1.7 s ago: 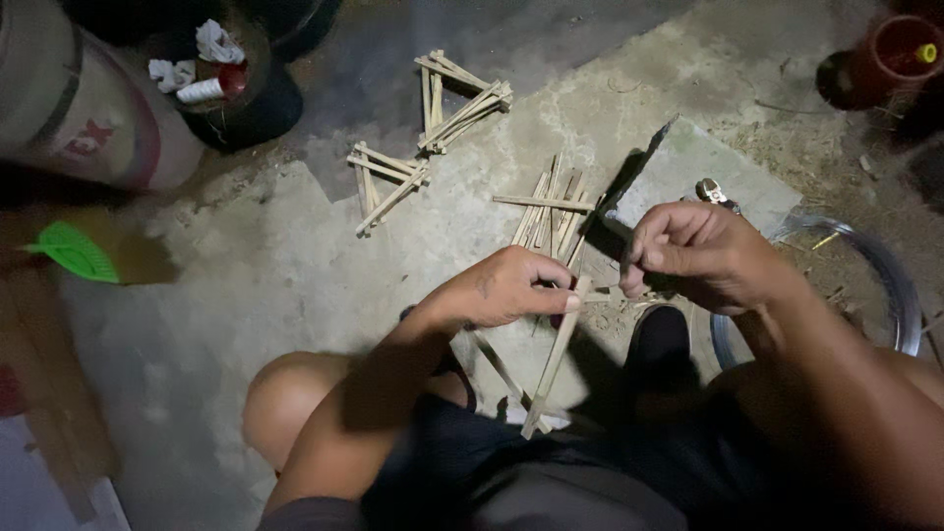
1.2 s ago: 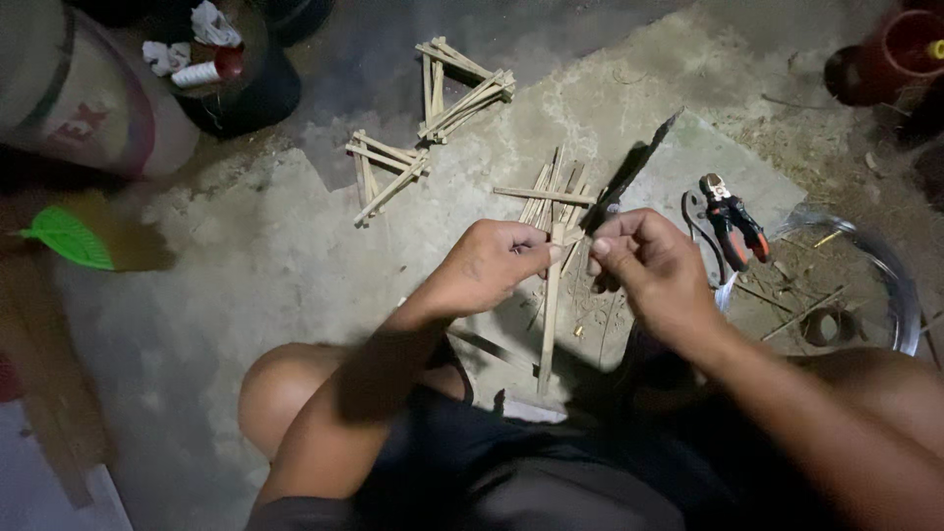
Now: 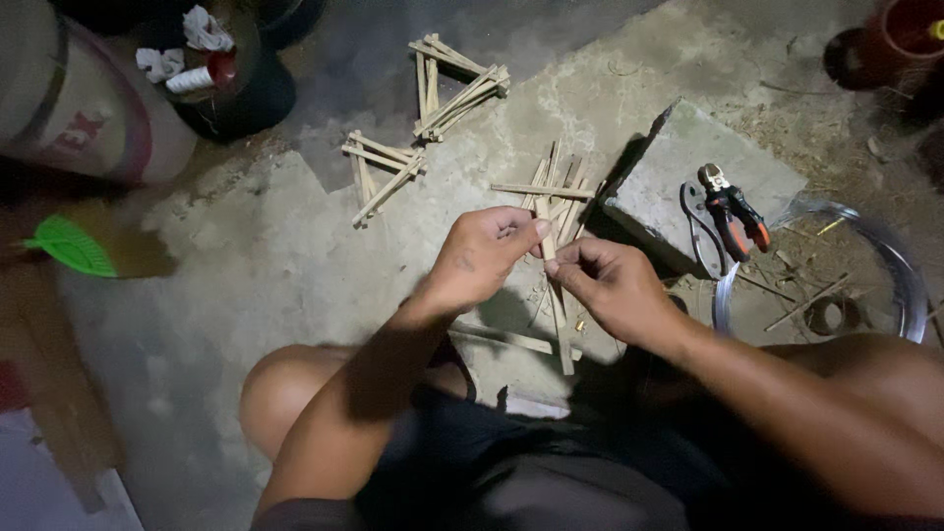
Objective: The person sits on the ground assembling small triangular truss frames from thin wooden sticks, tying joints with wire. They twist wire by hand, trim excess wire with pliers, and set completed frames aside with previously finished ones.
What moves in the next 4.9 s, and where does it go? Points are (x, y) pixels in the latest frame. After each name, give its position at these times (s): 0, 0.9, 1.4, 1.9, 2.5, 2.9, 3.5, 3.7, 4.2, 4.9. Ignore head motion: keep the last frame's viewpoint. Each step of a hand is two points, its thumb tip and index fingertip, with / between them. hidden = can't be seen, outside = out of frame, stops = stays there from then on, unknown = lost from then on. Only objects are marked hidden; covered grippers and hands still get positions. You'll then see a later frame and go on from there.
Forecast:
triangular wooden stick frame: (537, 307) (537, 307) (537, 313) (535, 317) (533, 322) (530, 322) (528, 328) (528, 348) (520, 351) (517, 344)
left hand: (543, 227)/(538, 249) (542, 229)/(541, 243) (546, 238)/(538, 261) (554, 250)/(545, 269) (557, 252)/(550, 272) (556, 254)/(543, 280) (546, 252)/(535, 279) (558, 276)/(557, 288) (564, 298)/(549, 304) (557, 287)/(553, 287)
right hand: (553, 272)/(552, 274) (551, 270)/(550, 277) (588, 235)/(594, 213) (572, 241)/(588, 212) (568, 247)/(584, 221) (570, 250)/(582, 228) (579, 268)/(575, 271) (569, 277)/(563, 275) (568, 269)/(567, 261) (593, 289)/(588, 292)

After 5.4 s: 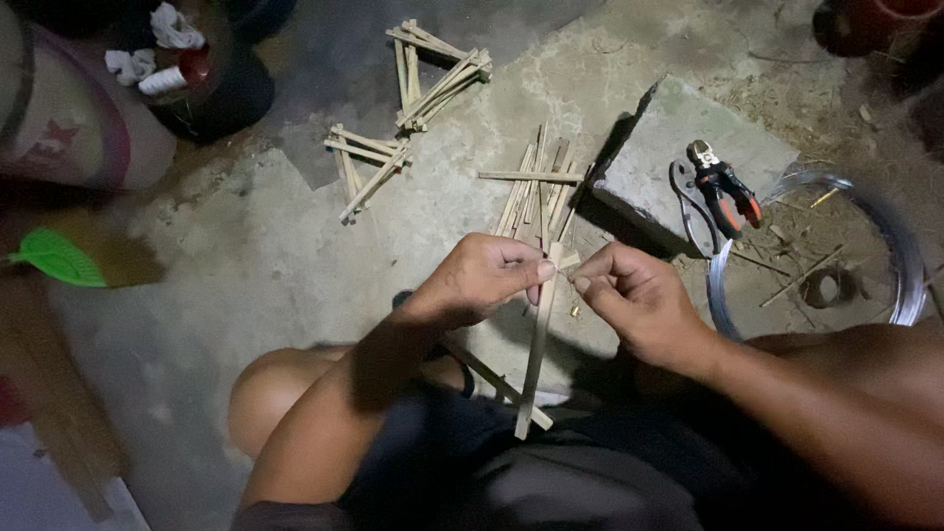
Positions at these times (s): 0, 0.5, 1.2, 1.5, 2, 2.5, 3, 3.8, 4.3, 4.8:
triangular wooden stick frame: (519, 348) (514, 367) (508, 333) (514, 327) (527, 327) (533, 321) (539, 307) (488, 256) (481, 251) (480, 256)
left hand: (545, 272)/(543, 284) (546, 286)/(546, 305) (547, 269)/(540, 283) (548, 255)/(549, 265) (530, 240)/(542, 258) (539, 232)/(543, 252) (522, 219)/(533, 244) (546, 213)/(546, 177) (541, 204)/(539, 175) (543, 211)/(539, 183)
right hand: (584, 286)/(581, 289) (574, 297)/(567, 296) (559, 262)/(552, 252) (572, 258)/(564, 251) (563, 274)/(556, 247) (559, 264)/(566, 256) (541, 235)/(562, 245) (573, 201)/(569, 212) (568, 195)/(574, 181) (563, 200)/(566, 199)

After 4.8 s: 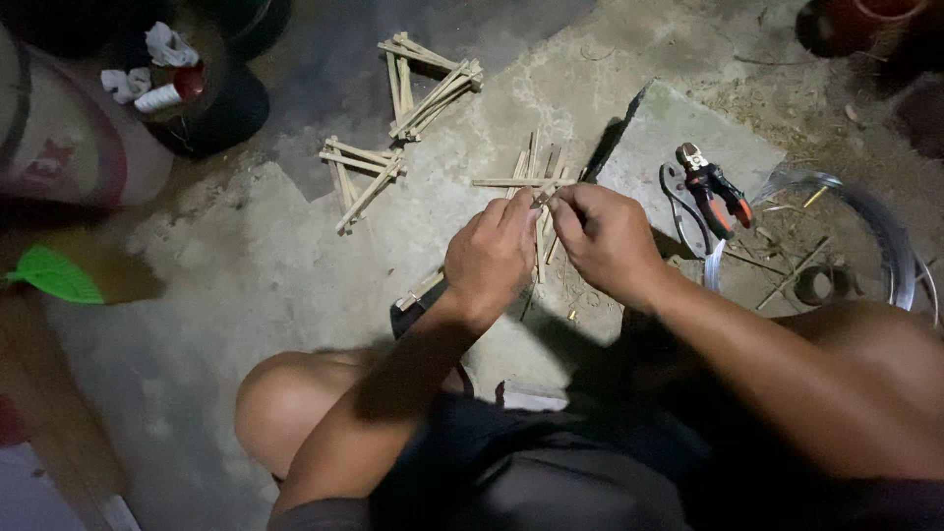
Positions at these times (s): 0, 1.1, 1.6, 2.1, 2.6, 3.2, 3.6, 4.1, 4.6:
triangular wooden stick frame: (475, 263) (435, 245) (451, 259) (487, 274) (444, 259) (447, 264) (448, 266) (414, 258) (476, 257)
orange and black wire cutters: (710, 184) (701, 183) (723, 173) (595, 240) (554, 261) (553, 248) (556, 251) (708, 148) (715, 180)
gray metal slip-joint pliers: (680, 205) (680, 205) (680, 205) (680, 205) (680, 205) (680, 205) (680, 205) (680, 205) (670, 186)
left hand: (536, 217)/(531, 189) (497, 195)/(491, 166) (498, 196)/(492, 179) (510, 197)/(516, 201) (509, 212)/(512, 186) (513, 220)/(511, 194) (515, 222)/(513, 194) (461, 196)/(457, 174) (490, 195)/(486, 181)
right hand: (555, 205)/(558, 204) (680, 223)/(726, 191) (696, 161)/(696, 176) (601, 278)/(590, 249) (566, 305)/(555, 287) (564, 298)/(550, 281) (565, 294)/(555, 283) (673, 171)/(721, 155) (676, 205)/(685, 187)

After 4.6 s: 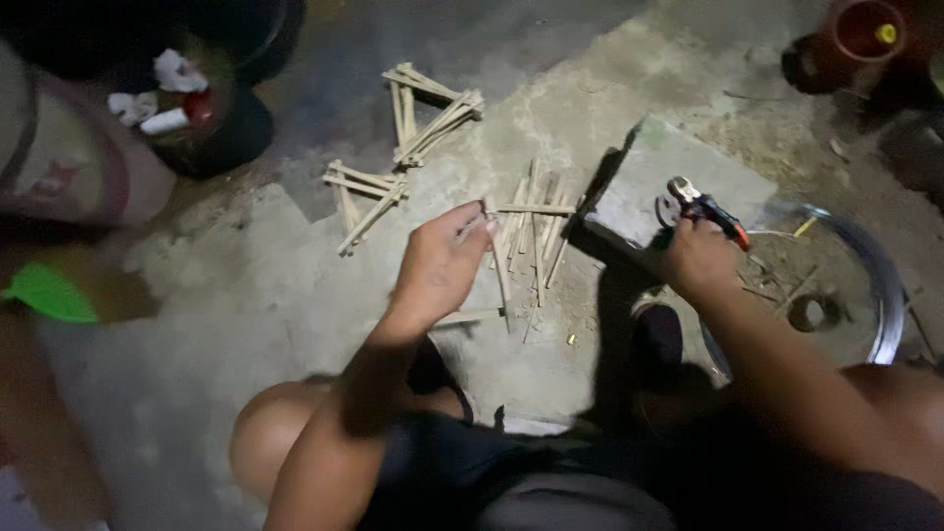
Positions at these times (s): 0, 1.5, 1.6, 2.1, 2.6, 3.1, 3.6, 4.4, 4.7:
triangular wooden stick frame: (478, 283) (601, 194) (596, 204) (536, 223) (511, 209) (502, 216) (492, 209) (499, 201) (497, 221)
gray metal slip-joint pliers: (668, 218) (908, 251) outside (696, 237) (689, 196) (678, 202) (675, 211) (674, 234) (656, 240)
left hand: (493, 223)/(488, 209) (625, 126)/(620, 104) (631, 133)/(624, 105) (575, 170)/(574, 136) (585, 171)/(593, 148) (584, 179)/(590, 153) (575, 191)/(580, 167) (561, 188)/(588, 159) (567, 188)/(569, 169)
right hand: (672, 232)/(680, 215) (725, 196)/(718, 143) (755, 199)/(766, 126) (656, 264)/(632, 181) (648, 260)/(628, 175) (654, 262)/(628, 181) (640, 262)/(620, 190) (621, 258)/(587, 237) (621, 263)/(592, 229)

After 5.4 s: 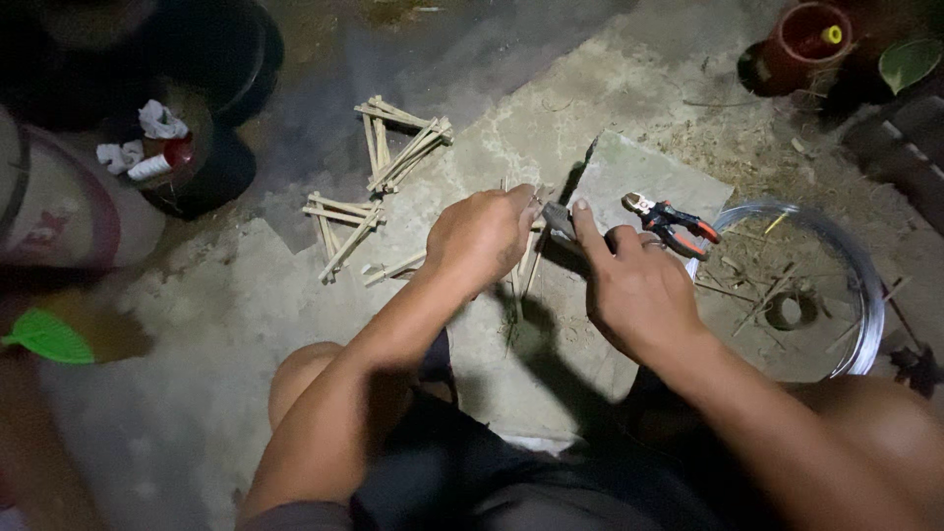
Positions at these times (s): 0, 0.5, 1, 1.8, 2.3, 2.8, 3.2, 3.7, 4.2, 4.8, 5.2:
triangular wooden stick frame: (463, 257) (461, 255) (460, 245) (466, 253) (465, 255) (465, 255) (466, 255) (470, 227) (467, 248) (468, 254) (464, 255)
gray metal slip-joint pliers: (568, 226) (565, 225) (569, 233) (589, 223) (569, 222) (569, 220) (566, 225) (581, 234) (588, 228) (569, 221) (573, 219)
left hand: (530, 214)/(523, 207) (530, 214)/(527, 208) (530, 208)/(528, 192) (529, 206)/(525, 199) (532, 213)/(527, 207) (526, 208)/(519, 203) (519, 216)/(517, 200) (535, 203)/(542, 171) (534, 204)/(530, 190) stops
right hand: (602, 273)/(582, 206) (601, 275)/(578, 209) (572, 262)/(565, 221) (601, 269)/(603, 196) (614, 265)/(589, 200) (605, 267)/(590, 195) (598, 267)/(585, 199) (580, 262)/(556, 248) (594, 266)/(597, 200) (592, 269)/(591, 197) (610, 259)/(595, 193)

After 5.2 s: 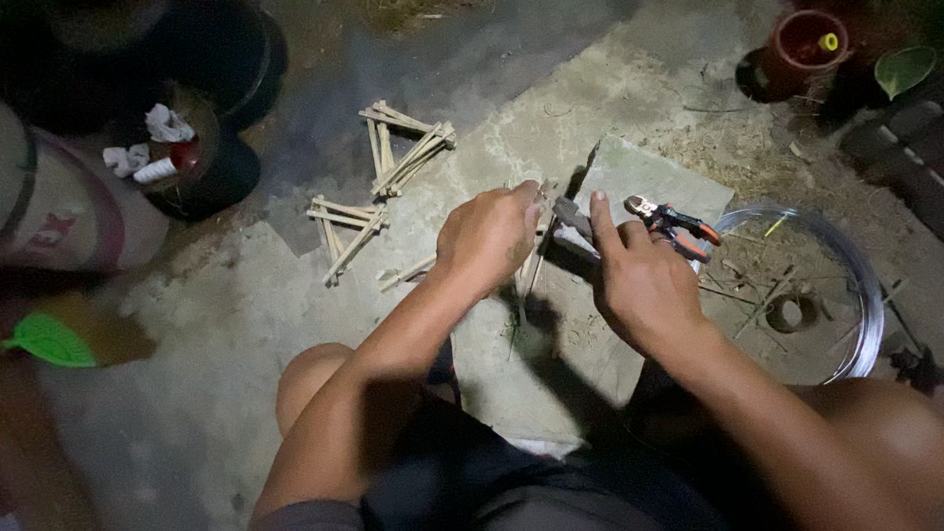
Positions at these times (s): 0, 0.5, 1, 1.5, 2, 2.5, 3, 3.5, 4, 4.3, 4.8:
triangular wooden stick frame: (469, 257) (472, 258) (472, 252) (472, 264) (471, 263) (469, 258) (468, 260) (471, 263) (473, 264) (473, 249) (501, 257)
gray metal slip-joint pliers: (577, 221) (572, 221) (583, 242) (580, 223) (572, 227) (578, 236) (594, 233) (573, 228) (569, 231) (583, 247) (633, 232)
left hand: (536, 210)/(533, 194) (540, 207)/(533, 200) (540, 211)/(537, 192) (538, 214)/(539, 202) (540, 215)/(533, 202) (537, 211)/(532, 197) (532, 212)/(528, 205) (539, 214)/(533, 208) (523, 219)/(523, 202) (528, 216)/(536, 193) (520, 194)/(515, 186)
right hand: (613, 260)/(599, 195) (606, 265)/(594, 195) (578, 263)/(573, 255) (623, 256)/(601, 194) (614, 262)/(591, 203) (578, 267)/(573, 243) (597, 275)/(598, 226) (612, 265)/(597, 199) (599, 268)/(588, 219) (576, 270)/(578, 276) (607, 233)/(625, 225)

